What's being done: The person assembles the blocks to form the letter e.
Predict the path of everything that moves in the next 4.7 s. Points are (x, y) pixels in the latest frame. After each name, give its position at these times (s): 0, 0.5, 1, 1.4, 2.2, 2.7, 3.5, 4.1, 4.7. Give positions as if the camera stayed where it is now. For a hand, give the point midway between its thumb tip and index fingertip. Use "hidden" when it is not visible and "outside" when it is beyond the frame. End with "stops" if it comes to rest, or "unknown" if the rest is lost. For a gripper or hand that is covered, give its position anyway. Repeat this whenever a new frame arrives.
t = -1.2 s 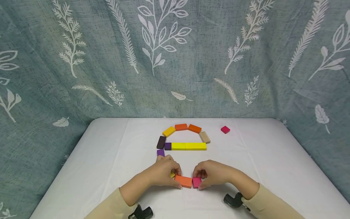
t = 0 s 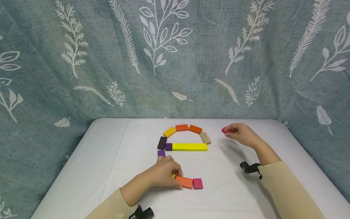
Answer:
small pink square block: (225, 130) (226, 129) (226, 130) (226, 134) (218, 165) (210, 179) (207, 181) stops
right hand: (226, 133) (228, 128) (227, 129) (227, 134) (219, 164) (212, 178) (208, 180) unknown

